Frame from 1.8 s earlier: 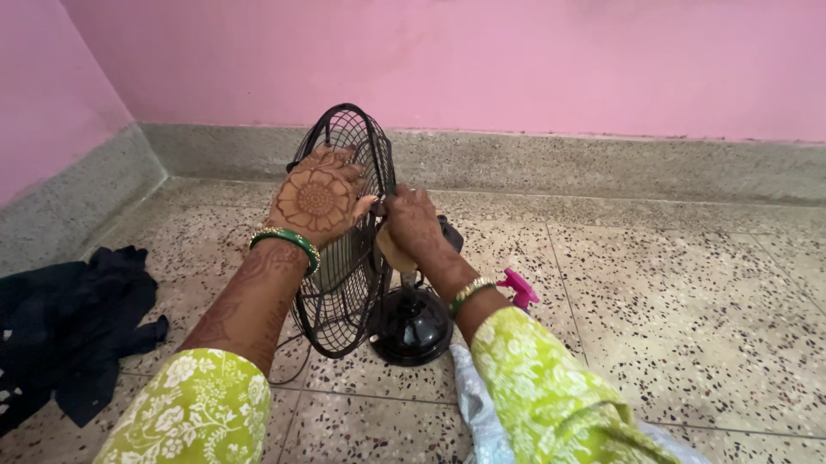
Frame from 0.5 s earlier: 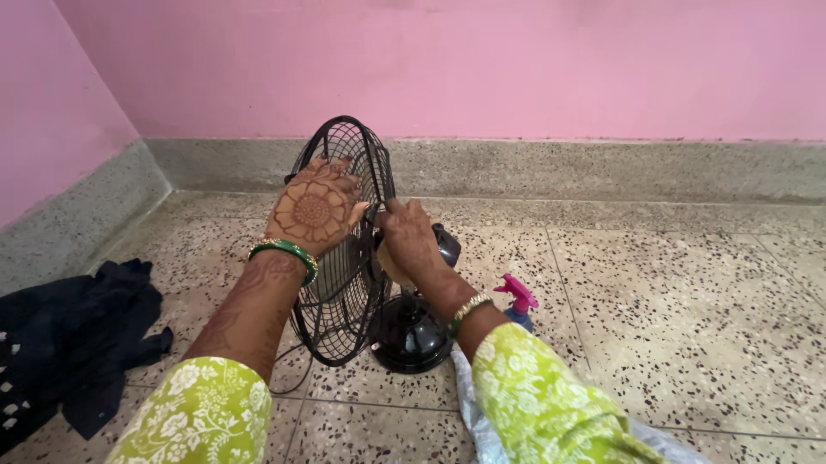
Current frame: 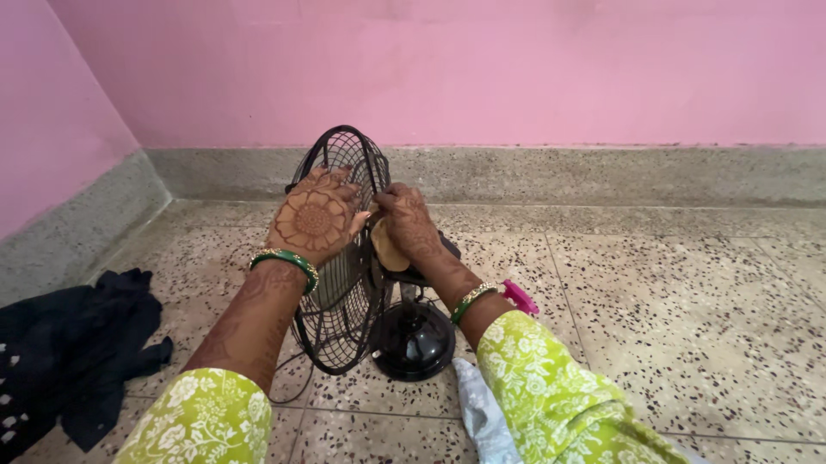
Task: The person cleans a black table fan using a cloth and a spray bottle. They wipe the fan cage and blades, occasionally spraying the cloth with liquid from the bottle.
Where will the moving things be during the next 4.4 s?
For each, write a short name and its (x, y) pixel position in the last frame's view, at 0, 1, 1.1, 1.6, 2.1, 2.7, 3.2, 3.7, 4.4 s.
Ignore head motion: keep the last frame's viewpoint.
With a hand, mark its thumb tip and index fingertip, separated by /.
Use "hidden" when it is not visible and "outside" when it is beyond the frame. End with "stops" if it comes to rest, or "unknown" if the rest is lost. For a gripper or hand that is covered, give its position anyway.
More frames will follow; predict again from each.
right hand: (389, 215)/(375, 201) (383, 221)/(378, 219) (385, 215)/(380, 215) (380, 213)/(374, 218) (372, 223)/(373, 222) (372, 224)/(374, 223) (380, 225)/(370, 218) (377, 213)/(379, 210) (377, 217)/(378, 216)

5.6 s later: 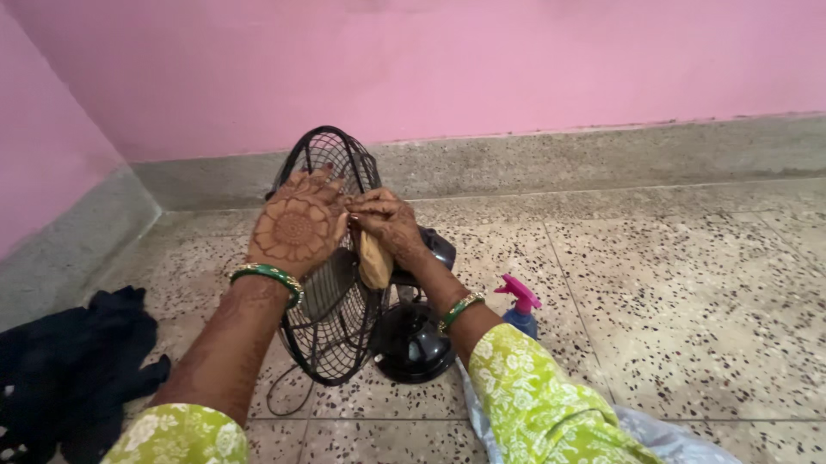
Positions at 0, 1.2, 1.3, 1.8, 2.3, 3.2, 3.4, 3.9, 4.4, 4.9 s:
tan cleaning cloth: (372, 255) (371, 257) (362, 245) (368, 253) (372, 263) (360, 247) (369, 263) (362, 251) stops

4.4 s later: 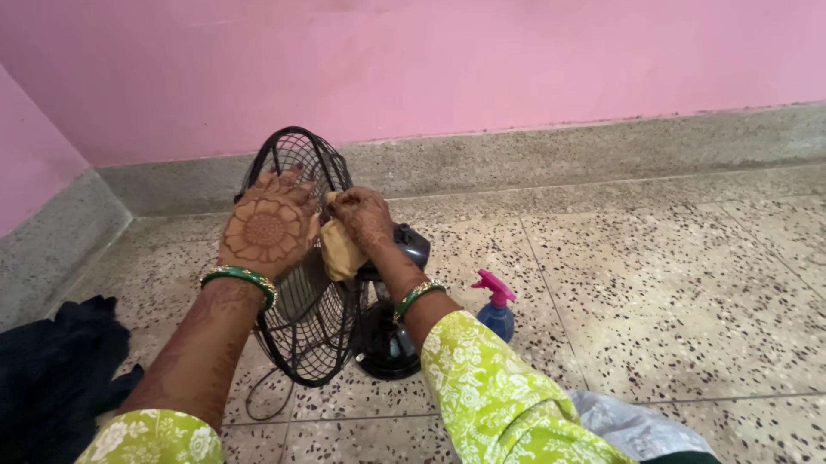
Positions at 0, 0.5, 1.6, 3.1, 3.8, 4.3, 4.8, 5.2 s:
tan cleaning cloth: (339, 246) (337, 247) (392, 244) (376, 259) (378, 261) (380, 262) (381, 263) (386, 265)
right hand: (332, 206)/(340, 204) (332, 214)/(336, 205) (376, 199)/(376, 190) (382, 219)/(386, 216) (385, 241)/(388, 224) (385, 242)/(389, 223) (381, 238)/(390, 220) (378, 224)/(392, 219)

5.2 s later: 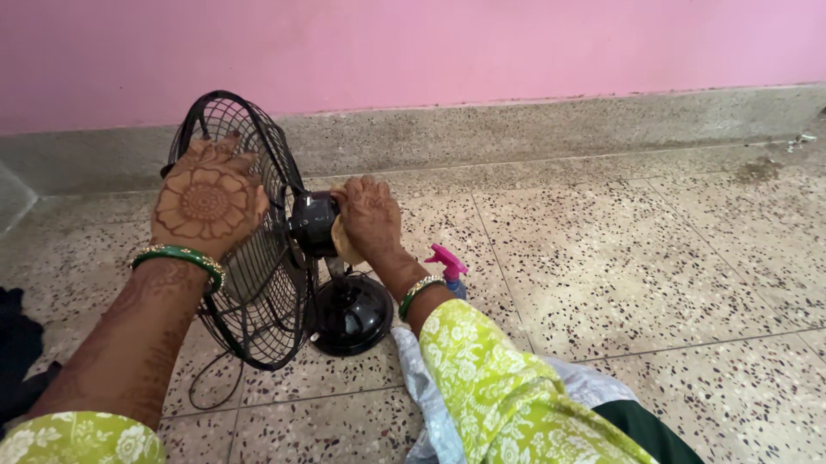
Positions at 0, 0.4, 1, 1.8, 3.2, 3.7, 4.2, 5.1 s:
tan cleaning cloth: (343, 237) (337, 235) (338, 237) (342, 239) (334, 234) (334, 238) (291, 234) (303, 247)
left hand: (253, 193)/(248, 166) (252, 192)/(247, 176) (251, 198)/(246, 180) (253, 197)/(246, 170) (258, 195)/(250, 171) (255, 197)/(248, 186) (256, 193)/(250, 168) (257, 194)/(250, 171)
right hand: (333, 194)/(348, 189) (334, 215)/(343, 191) (333, 222)/(343, 190) (340, 204)/(348, 186) (337, 203)/(329, 190) (332, 198)/(323, 194) (288, 202)/(294, 184) (299, 206)/(294, 190)

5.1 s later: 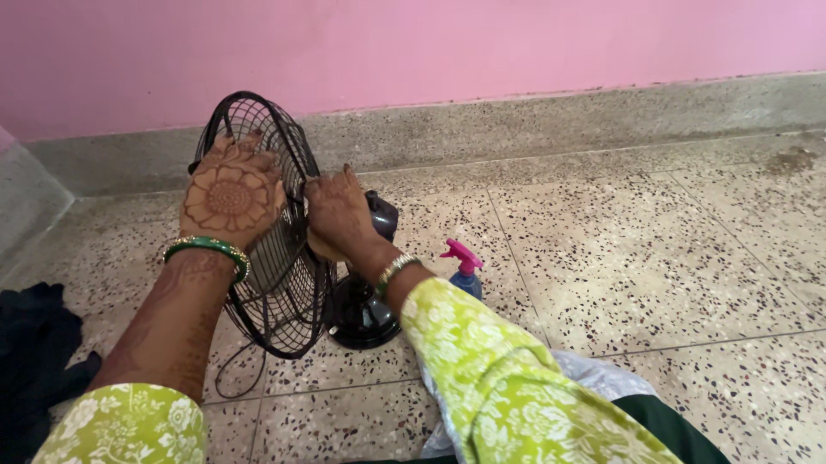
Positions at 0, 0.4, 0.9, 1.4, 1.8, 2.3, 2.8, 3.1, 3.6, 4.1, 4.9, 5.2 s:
tan cleaning cloth: (320, 242) (318, 245) (316, 249) (275, 244) (278, 215) (277, 218) (273, 220) (271, 242) (271, 245) (266, 251) (262, 259) (261, 259)
left hand: (276, 191)/(269, 170) (275, 188)/(270, 171) (275, 189)/(271, 160) (267, 165)/(239, 117) (280, 190)/(254, 124) (277, 187)/(259, 129) (269, 186)/(257, 135) (262, 189)/(252, 137) (254, 191)/(250, 141) stops
right hand: (316, 203)/(311, 187) (317, 208)/(313, 190) (318, 216)/(312, 195) (278, 185)/(263, 155) (273, 172)/(278, 132) (278, 158)/(265, 131) (282, 190)/(283, 164) (288, 234)/(280, 213) (279, 231)/(281, 219) (279, 236)/(276, 222) (266, 216)/(265, 206) (267, 218)/(266, 208)

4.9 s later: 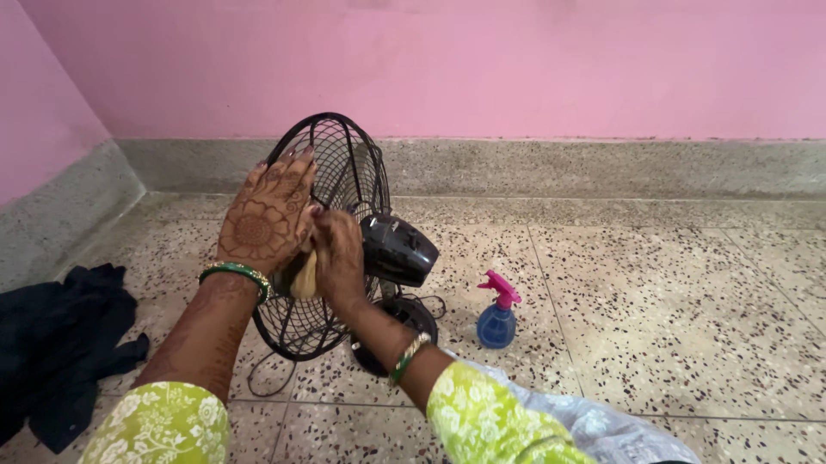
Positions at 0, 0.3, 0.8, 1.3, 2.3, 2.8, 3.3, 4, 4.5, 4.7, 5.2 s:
tan cleaning cloth: (307, 271) (306, 271) (304, 283) (309, 284) (305, 273) (303, 278) (304, 265) (324, 228) (317, 175) (313, 177) (315, 183)
left hand: (312, 207)/(314, 159) (309, 208)/(312, 161) (304, 209)/(308, 161) (303, 208)/(310, 161) (298, 209)/(306, 163) (298, 211)/(305, 164) (302, 211)/(306, 162) (302, 201)/(296, 154) (284, 221)/(287, 170) (275, 222)/(277, 171) (267, 211)/(260, 151)
right hand: (316, 231)/(317, 222) (317, 233)/(318, 223) (312, 245)/(311, 236) (313, 245)/(314, 239) (309, 230)/(308, 218) (308, 232)/(308, 219) (312, 223)/(310, 207) (329, 190)/(325, 183) (304, 138)/(286, 117) (290, 150)/(272, 126) (299, 152)/(289, 129)

